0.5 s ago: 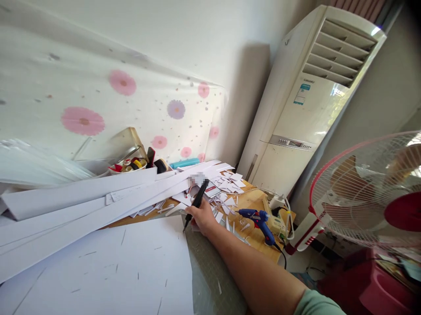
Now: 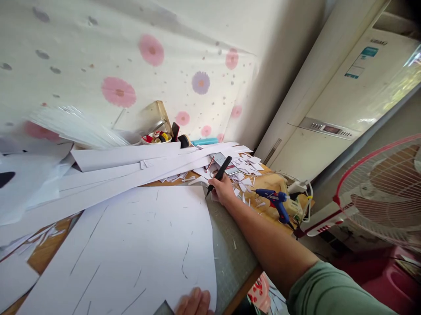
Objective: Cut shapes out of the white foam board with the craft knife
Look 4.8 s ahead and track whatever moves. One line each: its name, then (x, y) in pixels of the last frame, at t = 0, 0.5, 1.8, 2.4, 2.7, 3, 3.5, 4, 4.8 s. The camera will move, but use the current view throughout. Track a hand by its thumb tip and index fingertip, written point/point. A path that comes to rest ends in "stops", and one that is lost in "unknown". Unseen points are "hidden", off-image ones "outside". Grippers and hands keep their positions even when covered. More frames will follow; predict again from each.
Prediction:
black craft knife: (219, 175) (232, 171) (223, 204) (226, 206) (223, 209) (221, 208) (222, 208) (222, 203) (273, 200)
large white foam board with pen marks: (142, 235) (132, 263) (126, 268) stops
right hand: (209, 179)/(214, 178) (216, 176)/(222, 177) (212, 206)/(215, 192) (210, 210)/(218, 193) (210, 212)/(220, 195) (209, 213)/(218, 196) (211, 211)/(220, 196) (212, 209)/(219, 192) (249, 191)/(263, 175)

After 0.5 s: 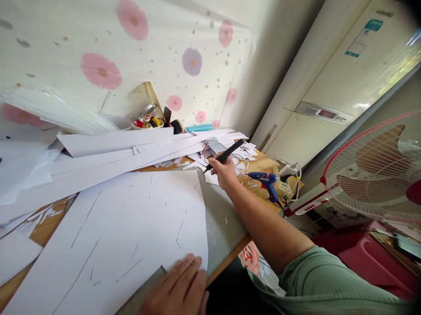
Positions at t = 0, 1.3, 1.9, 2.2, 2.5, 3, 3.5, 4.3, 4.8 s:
black craft knife: (224, 155) (215, 186) (218, 187) (215, 191) (214, 189) (215, 189) (214, 184) (261, 178) (262, 211)
large white foam board with pen marks: (128, 236) (124, 241) (124, 243) (123, 241) (120, 241) (121, 241) (122, 241) (122, 243) (115, 253)
small pointed white foam offcut: hidden hidden hidden hidden hidden hidden hidden (232, 193) (210, 231)
left hand: (196, 286)/(206, 273) (185, 311)/(204, 260) (182, 310)/(204, 261) (181, 313)/(203, 262) (177, 311)/(203, 261) (177, 311)/(203, 261) (173, 314)/(202, 261) (177, 312)/(205, 264) (191, 276)/(175, 230)
right hand: (208, 159)/(214, 161) (204, 187)/(208, 175) (203, 191)/(211, 176) (202, 193)/(213, 177) (201, 193)/(211, 179) (203, 192)/(213, 178) (204, 190)/(211, 175) (239, 171)/(252, 155) (236, 193)/(250, 179)

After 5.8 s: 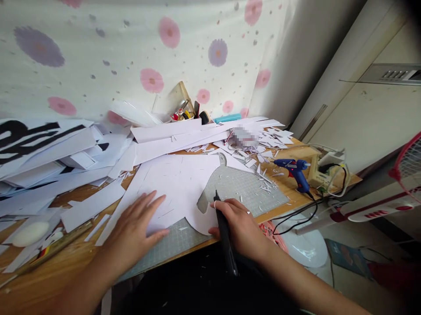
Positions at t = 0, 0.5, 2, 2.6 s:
black craft knife: (225, 234) (215, 243) (285, 216) (199, 203)
large white foam board with pen marks: (164, 188) (163, 192) (44, 50) (142, 107)
left hand: (164, 222)/(163, 197) (182, 221)/(182, 204) (132, 164)/(140, 174) (123, 157)/(134, 167)
right hand: (211, 230)/(209, 208) (206, 252)/(204, 214) (262, 223)/(278, 199) (203, 206)/(200, 172)

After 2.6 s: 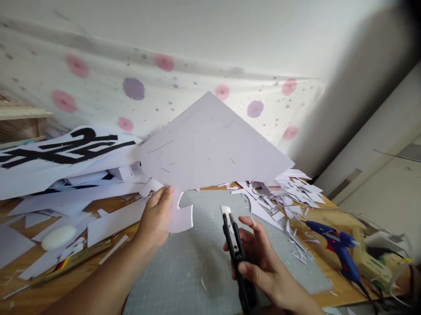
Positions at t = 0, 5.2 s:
large white foam board with pen marks: (207, 149) (246, 175)
left hand: (175, 184)/(176, 194) (200, 208)/(196, 225)

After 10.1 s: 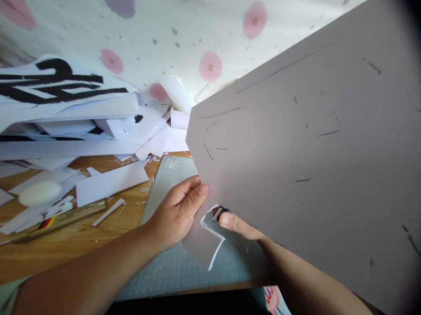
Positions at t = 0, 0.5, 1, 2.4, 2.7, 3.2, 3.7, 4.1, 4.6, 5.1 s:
black craft knife: hidden (219, 205) (222, 194) (219, 187) (221, 187) (231, 188) (231, 191) (228, 193) (228, 193) (232, 195)
large white foam board with pen marks: (303, 144) (280, 129) (268, 122) (301, 109) (298, 111) (287, 131) (300, 139) (298, 139) (301, 137) (298, 132)
left hand: (209, 185)/(212, 198) (201, 176)/(207, 177) (200, 173)/(201, 167) (213, 182)/(199, 201) (208, 180)/(206, 189) (207, 181)/(207, 192) (213, 185)/(216, 190) (211, 183)/(209, 193) (213, 184)/(215, 187) (210, 181)/(210, 191)

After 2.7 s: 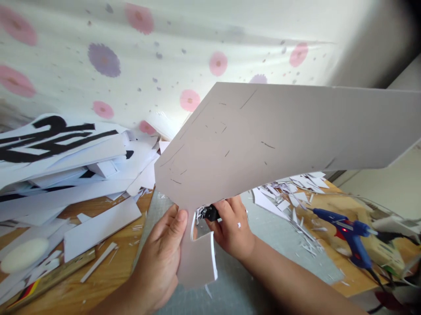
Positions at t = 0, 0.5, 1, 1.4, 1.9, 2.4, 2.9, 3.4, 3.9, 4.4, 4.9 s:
black craft knife: (210, 213) (219, 212) (219, 215) (217, 217) (217, 217) (219, 219) (215, 212) (213, 207) (220, 205) (220, 205) (225, 203)
large white foam board with pen marks: (257, 136) (252, 153) (263, 159) (262, 159) (264, 157) (259, 154) (228, 151) (213, 150) stops
left hand: (192, 210)/(194, 218) (191, 210)/(195, 221) (198, 214)/(203, 218) (195, 212)/(197, 222) (197, 213)/(202, 214) (194, 211)/(197, 220) (198, 212)/(198, 198) (193, 208)/(191, 194) (194, 207)/(189, 193) (194, 207)/(194, 213) (193, 208)/(191, 206)
right hand: (210, 209)/(206, 204) (212, 221)/(211, 219) (212, 222)/(210, 222) (211, 226)/(205, 228) (210, 224)/(203, 225) (213, 237)/(205, 220) (200, 225)/(207, 203) (206, 216)/(205, 198) (210, 213)/(211, 201) (210, 217)/(210, 201) (215, 212)/(216, 201)

